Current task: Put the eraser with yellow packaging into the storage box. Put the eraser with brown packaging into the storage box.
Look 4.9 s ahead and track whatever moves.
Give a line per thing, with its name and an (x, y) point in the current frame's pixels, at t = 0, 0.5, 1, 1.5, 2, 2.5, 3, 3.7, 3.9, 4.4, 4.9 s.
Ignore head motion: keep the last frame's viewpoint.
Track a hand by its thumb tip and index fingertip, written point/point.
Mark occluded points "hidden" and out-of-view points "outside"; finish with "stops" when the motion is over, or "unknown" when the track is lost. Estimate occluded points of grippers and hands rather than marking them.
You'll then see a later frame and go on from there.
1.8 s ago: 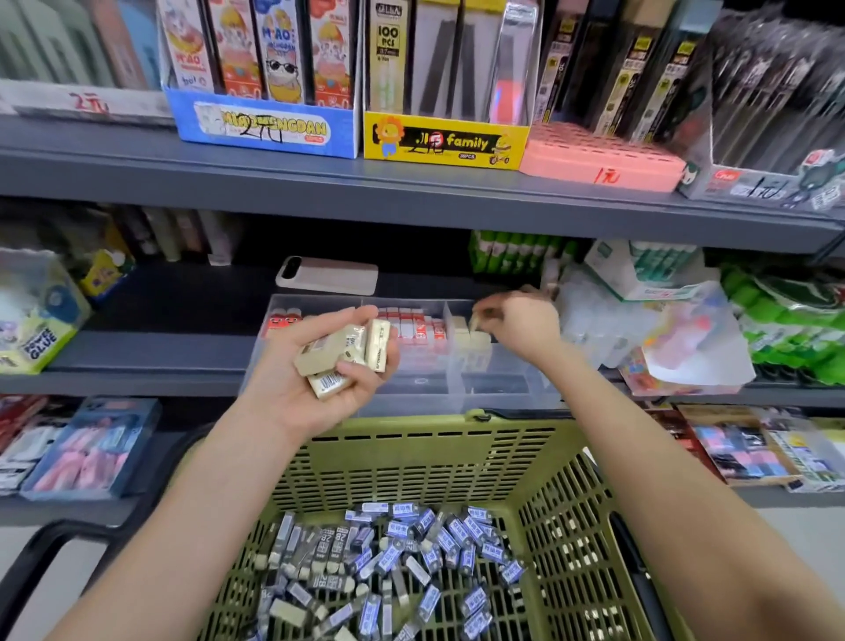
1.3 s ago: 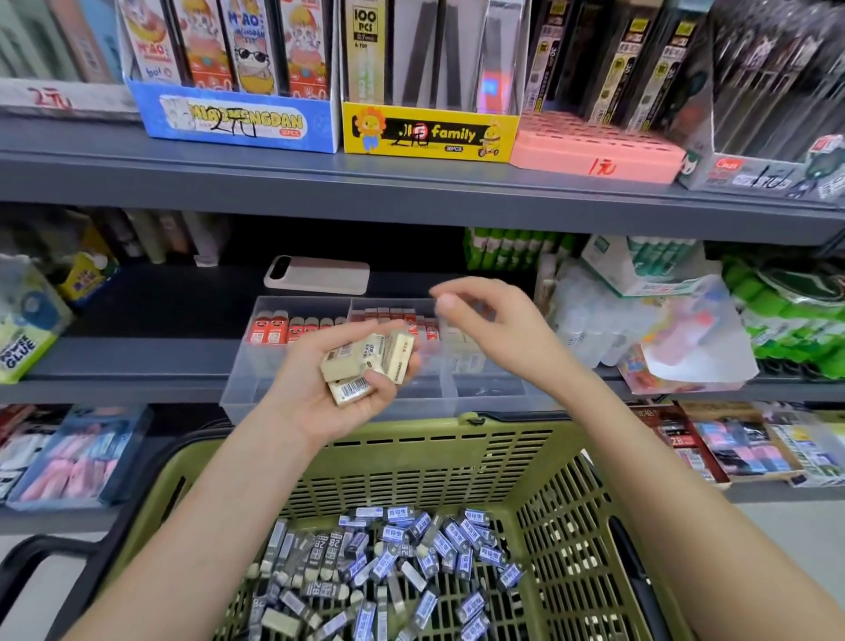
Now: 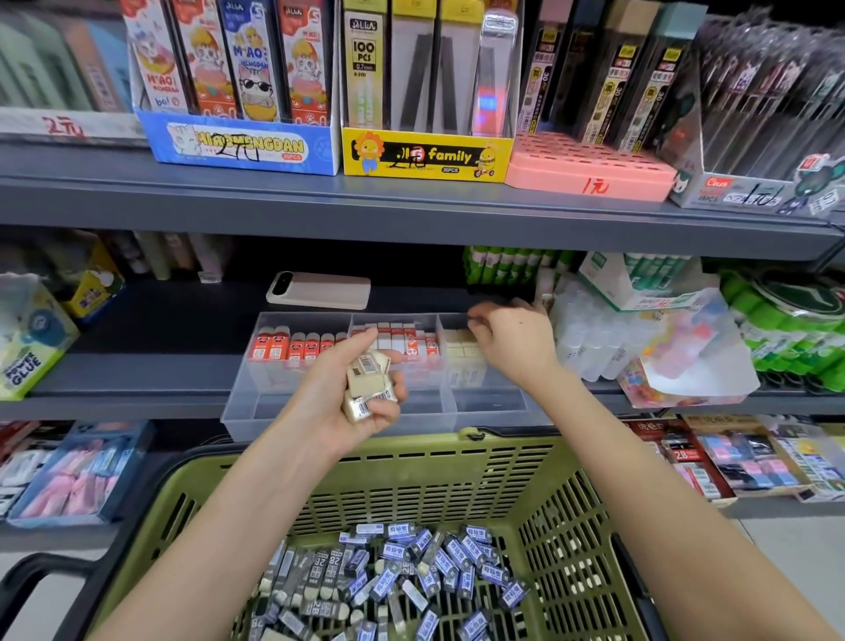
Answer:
yellow-wrapped eraser: (367, 382) (399, 383) (509, 347) hidden hidden hidden hidden hidden hidden hidden hidden
yellow-wrapped eraser: (368, 362) (376, 370) (384, 377) (406, 375) (421, 381) (506, 335) hidden hidden hidden hidden hidden
yellow-wrapped eraser: (366, 404) (380, 419) (377, 409) (390, 410) (399, 415) (406, 391) (429, 375) (491, 332) hidden hidden hidden
left hand: (383, 337)/(402, 363) (393, 348)/(413, 365) (390, 367)/(420, 366) (412, 365)/(423, 372) (423, 360)/(442, 376) (423, 361)/(443, 373) (422, 388)/(428, 366) (420, 404)/(420, 368) (384, 441)/(391, 405) (315, 466)/(319, 433) (203, 571)/(208, 536)
right hand: (473, 315)/(470, 307) (382, 399)/(390, 371) (483, 326)/(496, 325) (486, 341)/(498, 356) (468, 337)/(469, 356) (508, 323)/(510, 318) (494, 321)/(493, 337) (501, 328)/(495, 328) (492, 329)/(483, 338) (447, 413)/(444, 408) outside/(302, 614)

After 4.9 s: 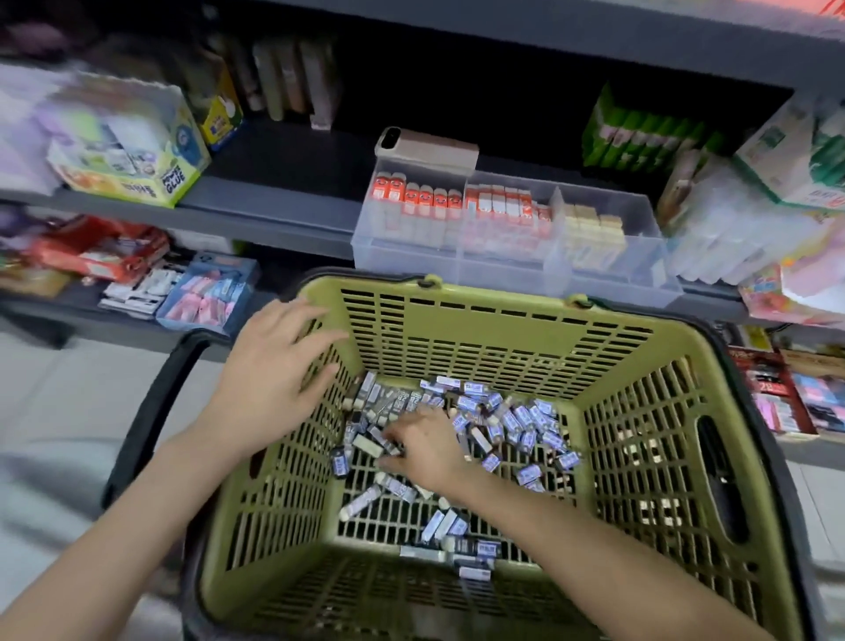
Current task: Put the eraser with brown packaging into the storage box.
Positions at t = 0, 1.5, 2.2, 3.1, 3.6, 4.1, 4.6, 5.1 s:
yellow-wrapped eraser: (367, 445) (434, 428) (392, 389) (422, 415) (391, 319) (314, 223) (301, 231) (317, 233)
brown 2B eraser: hidden hidden hidden (470, 431) (466, 269) (384, 241) (374, 253) (373, 253)
brown 2B eraser: hidden hidden hidden hidden (424, 295) (338, 191) (323, 197) (334, 197)
brown 2B eraser: hidden hidden hidden hidden (401, 249) (307, 156) (290, 164) (312, 173)
left hand: (335, 363)/(333, 342) (460, 399)/(464, 419) (438, 366)/(423, 362) (474, 379)/(462, 385) (422, 267)/(439, 260) (315, 162)/(334, 153) (298, 168)/(317, 157) (321, 172)/(337, 166)
right hand: (375, 462)/(385, 432) (449, 424)/(441, 422) (497, 424)/(503, 423) (460, 431)/(467, 437) (458, 252)/(438, 269) (381, 233)/(393, 240) (385, 258)/(393, 250) (339, 214)/(350, 218)

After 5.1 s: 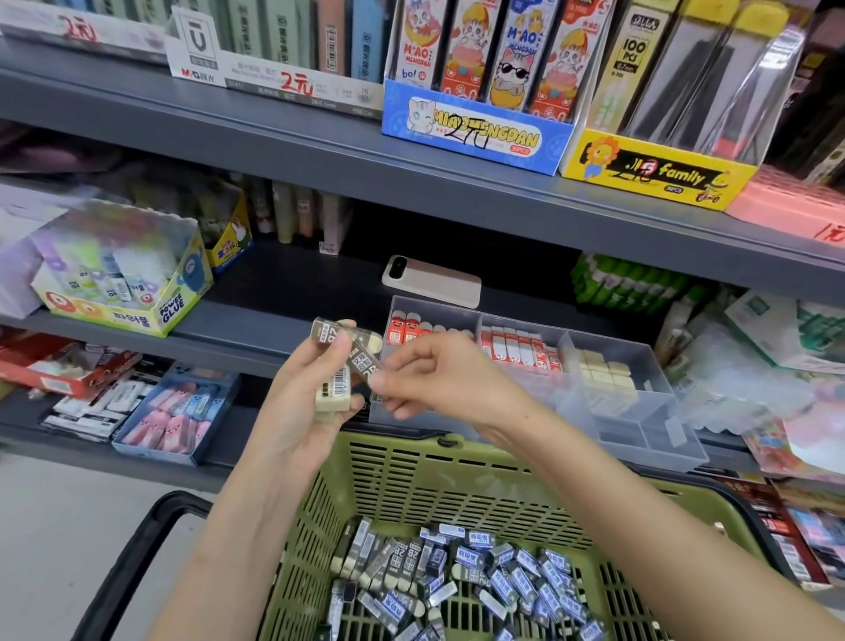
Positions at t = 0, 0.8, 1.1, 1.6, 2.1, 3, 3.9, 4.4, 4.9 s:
yellow-wrapped eraser: (334, 387) (319, 381) (326, 383) (330, 385) (332, 386) (331, 385) (457, 383) (636, 343) hidden
yellow-wrapped eraser: hidden (315, 412) hidden hidden hidden (323, 417) (437, 397) (496, 386) (564, 376)
brown 2B eraser: (364, 362) (407, 392) (400, 397) stops
brown 2B eraser: (342, 336) (339, 337) (345, 340) (352, 342) (356, 344) (416, 400) stops
left hand: (352, 336)/(367, 327) (324, 331)/(346, 325) (332, 332)/(352, 326) (340, 335)/(362, 330) (344, 335)/(366, 330) (331, 328)/(357, 340) (371, 330)/(396, 337) (491, 364)/(513, 330) (589, 370)/(564, 352)
right hand: (366, 376)/(375, 378) (420, 397)/(436, 399) (421, 397)/(413, 399) (426, 393)/(388, 369) (416, 357)/(385, 345) (419, 388)/(409, 380) (451, 390)/(462, 368) (646, 350)/(641, 338) (636, 348)/(614, 335)

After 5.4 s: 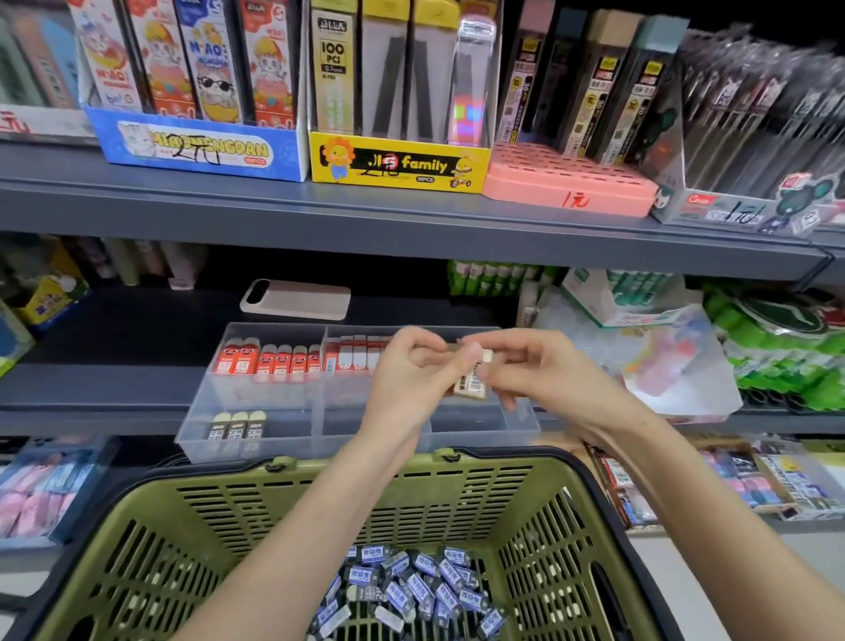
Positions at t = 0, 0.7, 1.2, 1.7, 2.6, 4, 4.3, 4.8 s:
yellow-wrapped eraser: (473, 375) (494, 355) (491, 366) hidden hidden hidden hidden hidden
bunch of brown 2B erasers: hidden hidden hidden hidden (248, 610) (288, 578) (245, 582) (216, 602)
left hand: (477, 346)/(449, 347) (487, 388)/(483, 354) (483, 388)/(479, 362) (474, 382)/(473, 357) (156, 558)/(179, 540) (269, 570)/(249, 520) (276, 552)/(256, 531) (266, 542)/(255, 544)
right hand: (472, 372)/(457, 348) (489, 350)/(487, 324) (483, 353)/(479, 338) (487, 386)/(484, 350) outside/(256, 578) (274, 606)/(277, 597) (274, 628)/(268, 569) (352, 631)/(358, 631)

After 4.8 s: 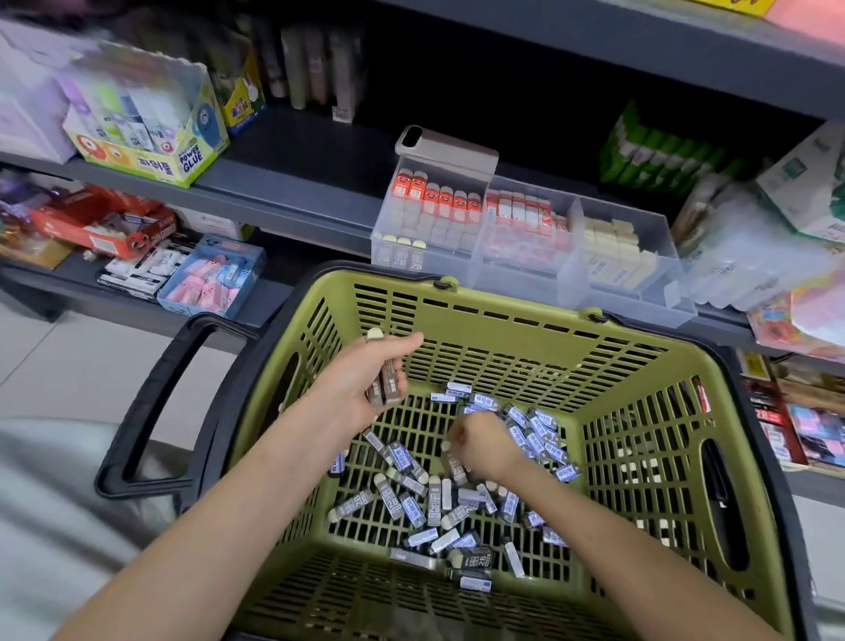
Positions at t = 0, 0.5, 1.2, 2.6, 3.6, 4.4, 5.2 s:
brown 2B eraser: hidden hidden hidden (468, 394) (447, 258) (465, 258) (460, 257)
brown 2B eraser: hidden hidden hidden (468, 375) (432, 206) (379, 180) (446, 232)
brown 2B eraser: hidden hidden hidden hidden (404, 271) (365, 246) (343, 235)
bunch of brown 2B erasers: (383, 374) (379, 373) (389, 382) (401, 374) (386, 253) (344, 233) (324, 228)
left hand: (429, 341)/(410, 345) (420, 335)/(401, 343) (432, 337)/(444, 369) (458, 360)/(438, 341) (440, 236)/(430, 215) (391, 213)/(380, 195) (362, 195)/(358, 190)
right hand: (453, 442)/(456, 444) (433, 455)/(448, 439) (436, 361)/(431, 341) (488, 400)/(486, 376) (434, 273)/(427, 229) (447, 233)/(470, 229) (441, 215)/(444, 206)

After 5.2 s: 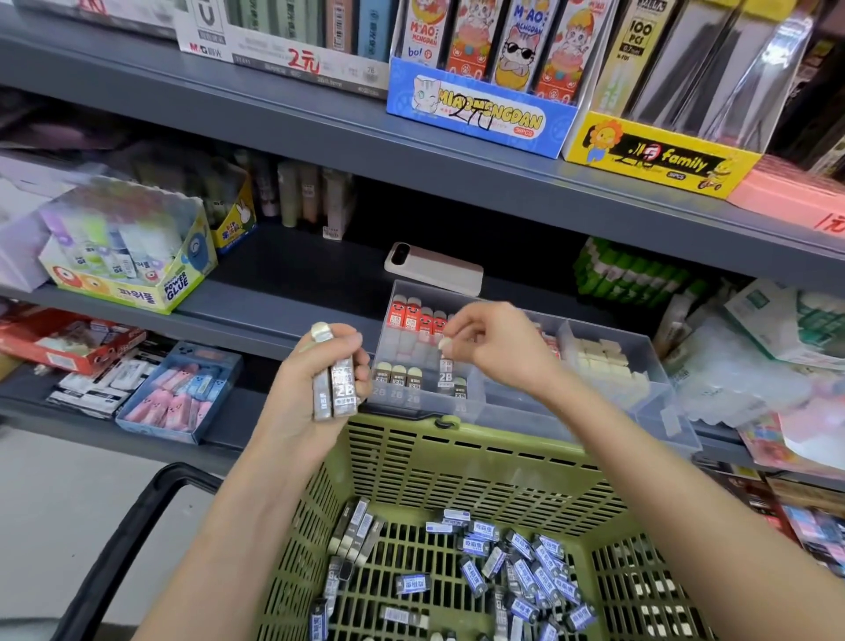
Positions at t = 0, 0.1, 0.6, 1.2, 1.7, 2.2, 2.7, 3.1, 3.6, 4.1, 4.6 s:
brown 2B eraser: (446, 366) (441, 379) (445, 389) hidden hidden hidden hidden hidden hidden hidden hidden
brown 2B eraser: (343, 385) (345, 385) (345, 385) (360, 385) (436, 368) (431, 386) hidden hidden hidden hidden hidden
brown 2B eraser: hidden hidden hidden hidden hidden hidden hidden (359, 375) (393, 366) (382, 369) (379, 374)
bunch of brown 2B erasers: (322, 378) (324, 378) (325, 379) (332, 377) (321, 371) (326, 372) (343, 379) (326, 371) (318, 376) (315, 367) (318, 349)
left hand: (365, 344)/(359, 336) (368, 345)/(360, 337) (353, 327)/(359, 335) (332, 307)/(356, 325) (312, 309)/(323, 325) (318, 311)/(332, 328) (310, 312)/(363, 334) (282, 310)/(334, 326) (335, 335)/(329, 340) (307, 319)/(324, 333) (356, 338)/(360, 321)
right hand: (440, 347)/(442, 339) (430, 363)/(434, 362) (424, 342)/(435, 344) (341, 377)/(339, 352) (423, 354)/(433, 336) (430, 357)/(441, 378) (347, 364)/(350, 320) (341, 372)/(361, 350) (383, 354)/(396, 367) (385, 367)/(387, 353) (350, 314)/(348, 319)

